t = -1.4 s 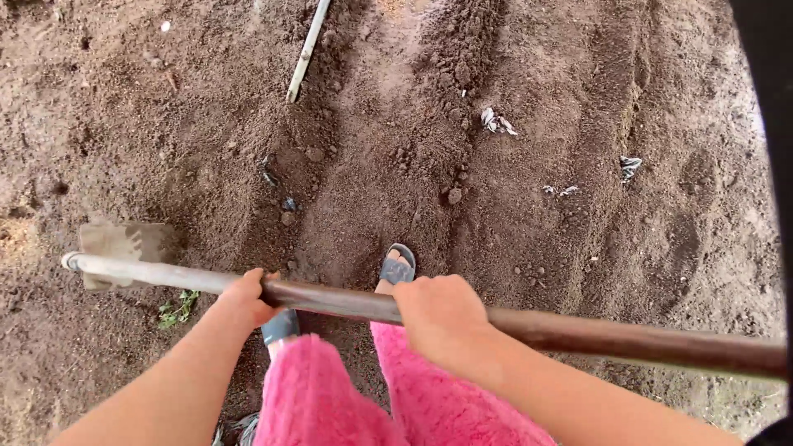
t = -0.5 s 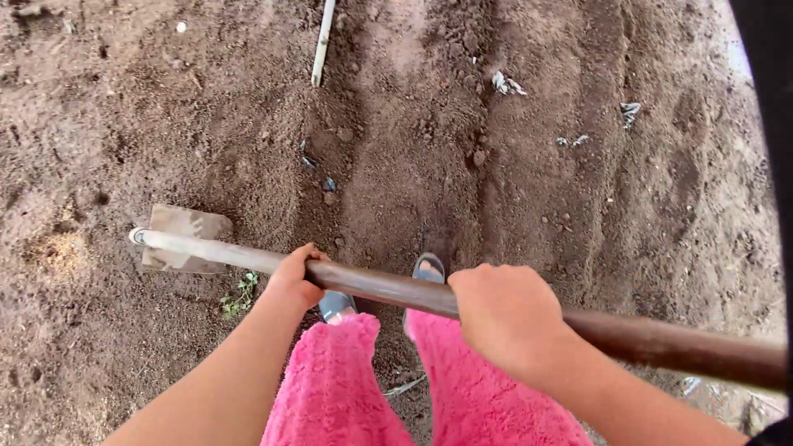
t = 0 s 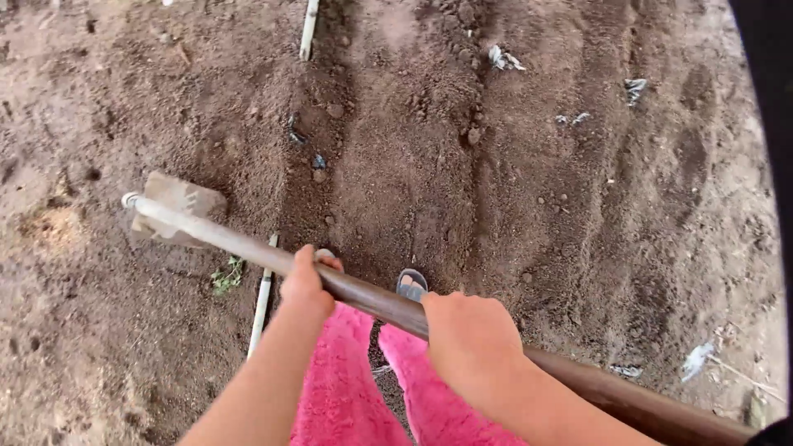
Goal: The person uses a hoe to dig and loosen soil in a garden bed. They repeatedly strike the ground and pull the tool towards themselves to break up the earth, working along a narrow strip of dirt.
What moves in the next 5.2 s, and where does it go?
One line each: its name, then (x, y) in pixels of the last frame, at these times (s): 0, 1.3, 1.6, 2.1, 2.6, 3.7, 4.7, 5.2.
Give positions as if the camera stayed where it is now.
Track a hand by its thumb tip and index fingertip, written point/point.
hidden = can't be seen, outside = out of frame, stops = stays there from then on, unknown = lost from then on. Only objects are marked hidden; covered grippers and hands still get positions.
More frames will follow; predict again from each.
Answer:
long wooden-handled hoe: (335, 284) (330, 286) (311, 305) (301, 314) (328, 315) (283, 318) (323, 378) (224, 369)
left hand: (311, 250)/(324, 260) (305, 253)/(308, 261) (296, 271)/(298, 277) (286, 270)/(289, 285) (305, 272)/(305, 285) (284, 274)/(269, 276) (313, 326)/(307, 339) (151, 315)/(161, 330)
right hand: (447, 328)/(434, 321) (423, 330)/(418, 320) (412, 372)/(408, 358) (395, 393)/(392, 376) (425, 387)/(419, 372) (347, 408)/(390, 405) outside (389, 425)/(385, 417)

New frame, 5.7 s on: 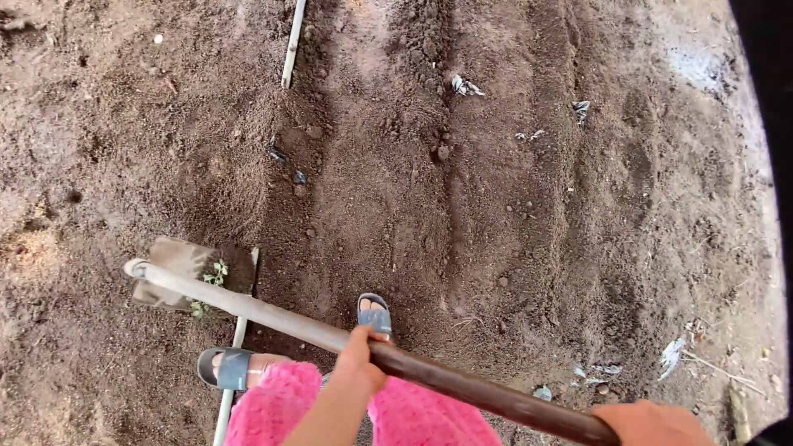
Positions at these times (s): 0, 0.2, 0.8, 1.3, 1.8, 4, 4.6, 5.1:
long wooden-handled hoe: (378, 353) (386, 355) (344, 331) (324, 335) (398, 329) (363, 343) (310, 276) (315, 262)
left hand: (374, 325)/(374, 337) (379, 327)/(377, 337) (335, 350)/(336, 319) (311, 352)/(303, 308) (383, 348)/(380, 299) (353, 361)/(361, 338) (269, 250)/(275, 257) (286, 241)/(290, 251)
right hand: outside/(584, 443) (597, 429)/(587, 423) (477, 409)/(507, 415) (469, 392)/(493, 400) (583, 422)/(584, 418) unknown

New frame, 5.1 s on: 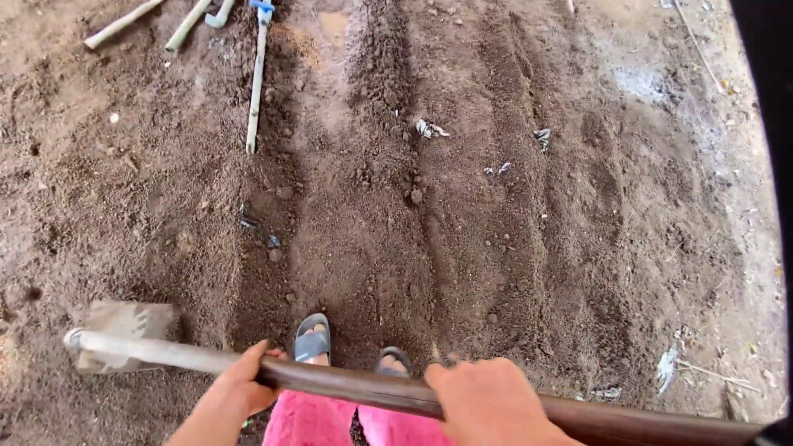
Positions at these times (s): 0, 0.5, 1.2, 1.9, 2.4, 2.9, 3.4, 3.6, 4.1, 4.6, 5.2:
long wooden-handled hoe: (297, 375) (399, 387) (401, 393) (306, 420) (417, 427) (364, 407) (332, 426) outside outside outside outside
left hand: (265, 343)/(271, 351) (408, 409)/(390, 361) (399, 413)/(390, 372) (248, 399)/(259, 411) outside/(394, 397) (319, 392)/(319, 407) (285, 388)/(306, 389) (257, 414)/(280, 415) outside outside outside
right hand: (453, 407)/(445, 395) (589, 418)/(596, 401) (579, 409)/(571, 389) (439, 433)/(406, 398) (593, 423)/(591, 412) (443, 419)/(453, 395) outside/(430, 437) outside outside outside outside

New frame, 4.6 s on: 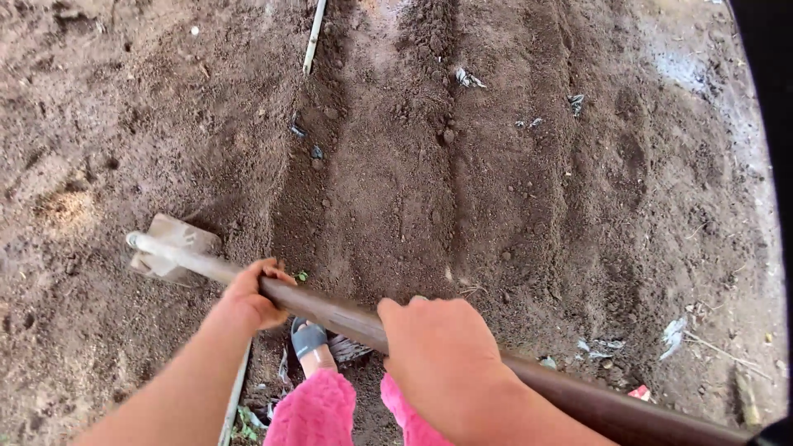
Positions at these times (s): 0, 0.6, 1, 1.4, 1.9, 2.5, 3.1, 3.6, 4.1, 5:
long wooden-handled hoe: (297, 301) (355, 349) (282, 339) (401, 376) (286, 347) (426, 384) (310, 356) (408, 356) (295, 353) (395, 397)
left hand: (274, 259)/(277, 267) (352, 319)/(341, 328) (242, 304)/(227, 319) (395, 346)/(387, 360) (245, 315)/(237, 327) (436, 353)/(433, 362) (285, 323)/(268, 356) (406, 374)/(407, 344) (270, 369)/(275, 333) (392, 424)/(398, 382)
right hand: (395, 356)/(400, 334) (513, 423)/(511, 419) (422, 360)/(423, 358) (574, 422)/(591, 420) (417, 378)/(420, 364) (621, 431)/(624, 421) (439, 413)/(460, 395) (650, 389)/(640, 393) (452, 403)/(455, 397) unknown

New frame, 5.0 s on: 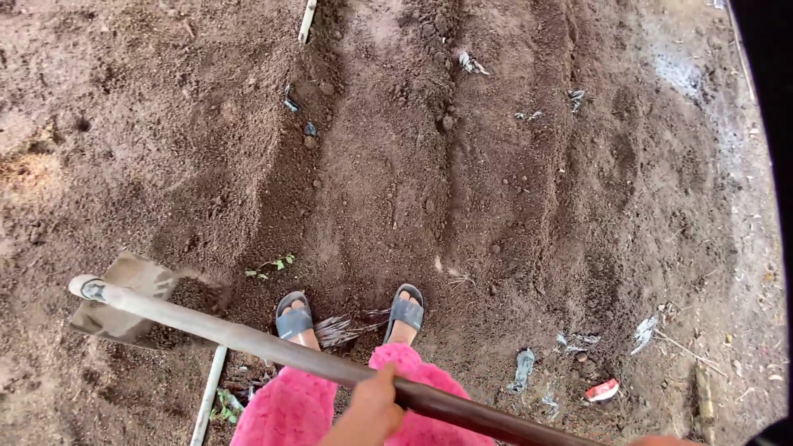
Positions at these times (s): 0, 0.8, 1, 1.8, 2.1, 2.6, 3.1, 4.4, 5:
long wooden-handled hoe: (390, 388) (368, 356) (370, 360) (241, 401) (313, 410) (224, 408) (211, 420) (387, 364) (288, 347)
left hand: (388, 415)/(393, 373) (343, 316)/(357, 330) (340, 321)/(349, 328) (231, 342)/(234, 357) (307, 374)/(296, 392) (183, 348)/(185, 362) (222, 360)/(214, 371) (370, 340)/(371, 343) (256, 317)/(247, 321)

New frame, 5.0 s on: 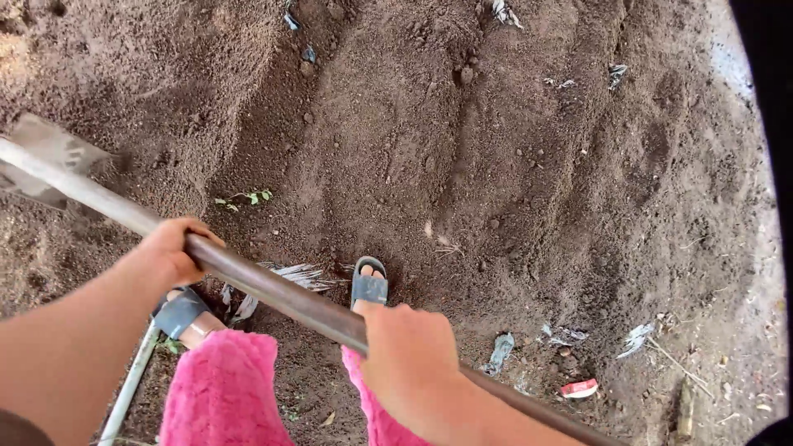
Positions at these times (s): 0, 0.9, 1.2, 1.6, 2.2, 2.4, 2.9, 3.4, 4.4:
long wooden-handled hoe: (229, 265) (376, 332) (251, 288) (334, 342) (301, 330) (215, 327) (55, 376) outside (72, 438)
left hand: (209, 232)/(198, 234) (345, 299)/(360, 307) (213, 276)/(215, 256) (328, 314)/(330, 319) (288, 308)/(294, 309) (195, 294)/(196, 299) (49, 320)/(69, 335) (6, 339)/(24, 357) (63, 374)/(86, 383)
right hand: (372, 350)/(355, 325) (520, 416)/(530, 416) (388, 352)/(385, 348) outside/(493, 422) (482, 406)/(483, 394) (403, 380)/(395, 367) (242, 434)/(234, 416) outside outside

